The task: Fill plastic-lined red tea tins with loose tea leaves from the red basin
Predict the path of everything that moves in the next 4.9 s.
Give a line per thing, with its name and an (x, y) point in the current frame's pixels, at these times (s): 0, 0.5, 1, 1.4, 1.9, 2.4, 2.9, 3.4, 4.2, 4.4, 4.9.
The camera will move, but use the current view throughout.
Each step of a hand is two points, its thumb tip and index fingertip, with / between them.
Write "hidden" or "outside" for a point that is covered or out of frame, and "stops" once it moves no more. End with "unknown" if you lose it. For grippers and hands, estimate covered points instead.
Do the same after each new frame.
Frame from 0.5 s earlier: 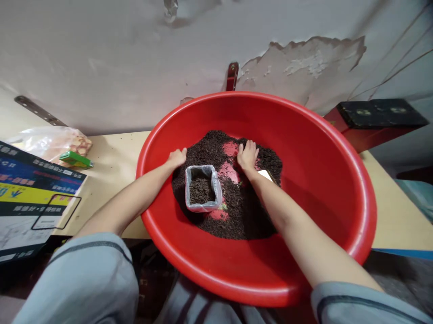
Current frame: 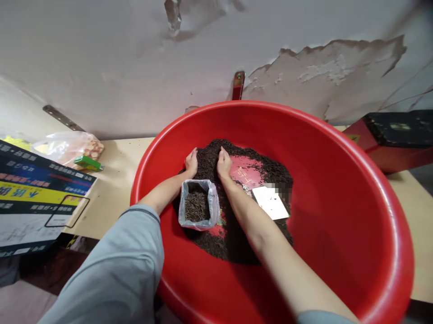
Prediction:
plastic-lined red tea tin: (198, 204) (198, 204) (198, 204) (198, 204) (198, 204) (198, 204) (198, 204) (199, 197) (219, 199) (213, 193) (212, 202)
loose dark tea leaves: (208, 162) (208, 156) (210, 137) (203, 153) (199, 181) (199, 192) (248, 237) stops
right hand: (221, 150)/(218, 148) (218, 147)/(213, 146) (222, 128)/(217, 128) (217, 140)/(208, 140) (213, 161)/(207, 166) (205, 173)/(194, 177) (189, 215)/(180, 187) (203, 247)/(190, 210) (216, 219)/(211, 175) (217, 215)/(211, 175) (217, 221)/(208, 191)

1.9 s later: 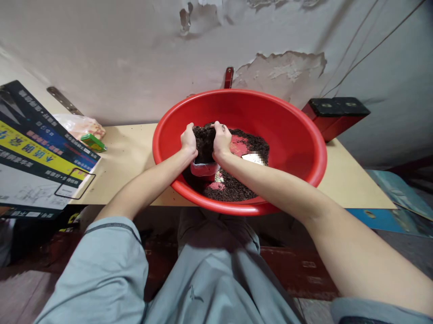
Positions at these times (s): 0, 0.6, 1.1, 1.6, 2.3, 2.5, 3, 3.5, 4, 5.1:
plastic-lined red tea tin: (205, 164) (205, 164) (205, 164) (204, 156) (218, 158) (213, 155) (213, 161) (211, 157) (212, 155) (211, 153)
loose dark tea leaves: (204, 140) (205, 149) (240, 182) stops
left hand: (191, 123)/(197, 127) (195, 127)/(203, 130) (194, 130)/(195, 119) (210, 145)/(193, 141) (211, 167)/(218, 137) (204, 165)/(206, 149) (204, 168)/(205, 149) (203, 166)/(204, 148) stops
right hand: (217, 119)/(212, 126) (213, 123)/(203, 132) (207, 141)/(195, 134) (212, 177)/(200, 157) (219, 164)/(213, 136) (219, 164)/(213, 138) (219, 167)/(212, 148) (219, 166)/(210, 143) stops

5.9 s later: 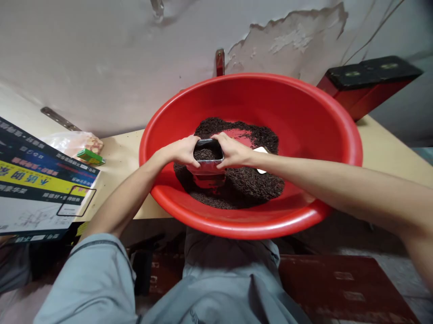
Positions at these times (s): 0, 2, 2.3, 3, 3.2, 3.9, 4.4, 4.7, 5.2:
plastic-lined red tea tin: (208, 158) (215, 137) (223, 134) (217, 132) stops
loose dark tea leaves: (249, 182) (249, 182) (249, 182) (249, 182) (249, 182) (185, 169) (184, 160) (191, 145) (212, 110)
left hand: (198, 166)/(201, 146) (183, 135)/(183, 143) (185, 135)/(184, 145) (175, 122)/(178, 129) (178, 120)/(181, 128) (184, 128)/(184, 129) (176, 141)/(177, 136) (173, 140)/(175, 136) (174, 143)/(177, 139)
right hand: (216, 166)/(207, 143) (218, 144)/(224, 122) (225, 143)/(233, 118) unknown

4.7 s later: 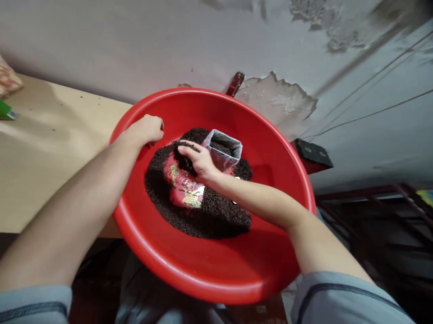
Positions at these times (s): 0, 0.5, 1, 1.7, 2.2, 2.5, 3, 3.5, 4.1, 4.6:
loose dark tea leaves: (185, 155) (231, 132) (200, 216) (200, 216) (147, 197) (151, 195) (156, 187) (210, 134) (205, 219) (205, 219)
left hand: (160, 137)/(161, 131) (160, 141)/(163, 137) (163, 144)/(164, 140) (164, 137)/(165, 134) (169, 138)/(166, 136) (170, 141)/(167, 138) (166, 147)/(163, 143) (162, 144)/(161, 143) stops
right hand: (176, 147)/(176, 142) (222, 132)/(223, 125) (225, 117)/(222, 119) (156, 154)/(156, 149) (152, 192)/(151, 176) (146, 195)/(144, 187) (149, 190)/(148, 188) (208, 127)/(206, 125) (219, 143)/(212, 138) (218, 158)/(212, 133)

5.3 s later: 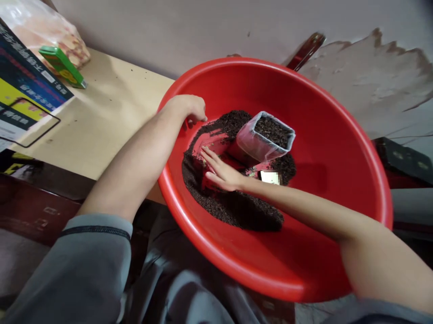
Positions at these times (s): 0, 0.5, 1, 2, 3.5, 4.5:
loose dark tea leaves: (233, 207) (186, 174) (189, 173) (277, 123) (231, 210) (188, 183)
left hand: (205, 124)/(201, 119) (207, 126)/(201, 123) (208, 127)/(200, 122) (205, 129)/(196, 126) (205, 131)/(198, 129) unknown
right hand: (206, 175)/(197, 152) (180, 174)/(178, 164) (181, 170)/(181, 175) (281, 104)/(274, 111) (217, 180)/(207, 155) (181, 178)/(185, 185)

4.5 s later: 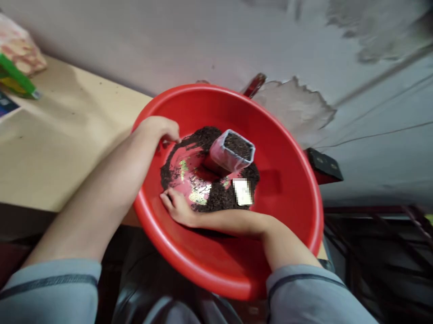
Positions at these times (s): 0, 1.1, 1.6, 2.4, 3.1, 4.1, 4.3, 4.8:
plastic-lined red tea tin: (232, 152) (232, 152) (239, 150) (224, 173) (221, 171) (227, 172) (227, 173) (220, 171)
loose dark tea leaves: (169, 197) (245, 141) (222, 211) stops
right hand: (162, 193)/(166, 200) (253, 121)/(243, 129) (238, 161)/(250, 130) (262, 135)/(238, 153) (272, 131)/(246, 139) (266, 133)/(245, 142) (262, 134)/(245, 144) (223, 188)/(216, 156)

